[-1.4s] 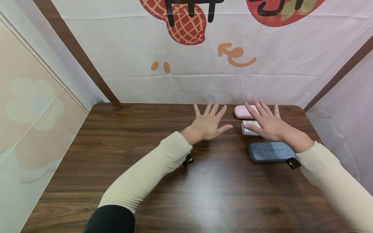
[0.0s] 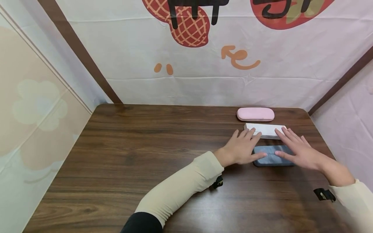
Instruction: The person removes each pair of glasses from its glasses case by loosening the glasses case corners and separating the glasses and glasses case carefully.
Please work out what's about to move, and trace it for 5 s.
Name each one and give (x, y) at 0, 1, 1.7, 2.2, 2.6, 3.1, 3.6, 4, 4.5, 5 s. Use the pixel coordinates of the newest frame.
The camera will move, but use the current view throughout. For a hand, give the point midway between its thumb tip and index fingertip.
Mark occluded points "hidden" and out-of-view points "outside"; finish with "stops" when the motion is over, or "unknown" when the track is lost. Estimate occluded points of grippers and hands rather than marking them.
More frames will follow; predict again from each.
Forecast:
blue glasses case: (275, 156) (278, 156) (278, 156) (278, 156) (277, 155) (276, 153) (268, 150) (261, 149) (252, 148) (240, 147)
left hand: (256, 143) (257, 154) (257, 156) (256, 156) (256, 154) (252, 150) (245, 148) (237, 147) (230, 147) (219, 145)
right hand: (268, 140) (274, 156) (276, 156) (276, 156) (275, 155) (273, 153) (266, 152) (260, 151) (252, 150) (241, 148)

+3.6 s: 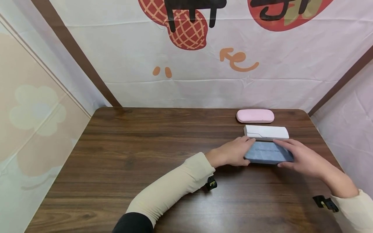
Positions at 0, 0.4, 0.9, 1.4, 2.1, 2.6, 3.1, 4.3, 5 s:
blue glasses case: (268, 153) (261, 152) (252, 151) (239, 150) (221, 152) (212, 151) (206, 149) stops
left hand: (245, 150) (237, 149) (229, 149) (218, 148) (201, 149) (193, 148) (188, 147) (186, 149) (186, 149)
right hand: (266, 153) (260, 153) (252, 152) (241, 150) (223, 152) (215, 151) (208, 149) stops

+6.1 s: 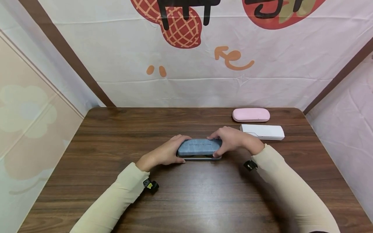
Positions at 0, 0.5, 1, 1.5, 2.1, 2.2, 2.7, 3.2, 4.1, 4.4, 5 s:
right hand: (202, 147) (203, 146) (203, 143) (205, 137) (204, 137) (204, 137) (203, 136) (200, 137) (197, 136) (197, 139) (194, 150)

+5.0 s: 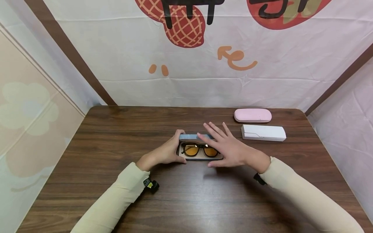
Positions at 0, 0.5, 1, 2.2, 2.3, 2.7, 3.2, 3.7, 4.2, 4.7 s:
black-framed glasses with amber lenses: (201, 150) (201, 150) (201, 150) (194, 149) stops
right hand: (196, 149) (193, 156) (191, 158) (193, 149) (193, 150) (193, 151) stops

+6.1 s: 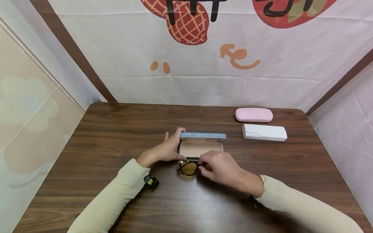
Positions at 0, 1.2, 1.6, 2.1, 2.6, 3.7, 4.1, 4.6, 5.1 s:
black-framed glasses with amber lenses: (195, 167) (185, 183) (184, 183) (181, 184) (179, 185) (176, 185) (176, 185) (177, 186) (182, 185)
right hand: (193, 166) (184, 180) (182, 181) (180, 182) (176, 182) (174, 182) (175, 183) (172, 182) (170, 185)

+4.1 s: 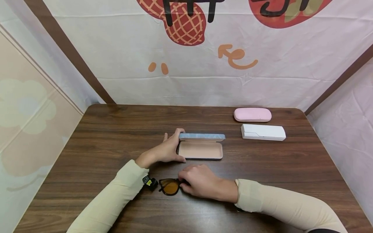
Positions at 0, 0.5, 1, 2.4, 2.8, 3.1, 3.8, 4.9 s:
right hand: (174, 184) (171, 183) (169, 186) (175, 166) (175, 160) (179, 153) (190, 137) (203, 129)

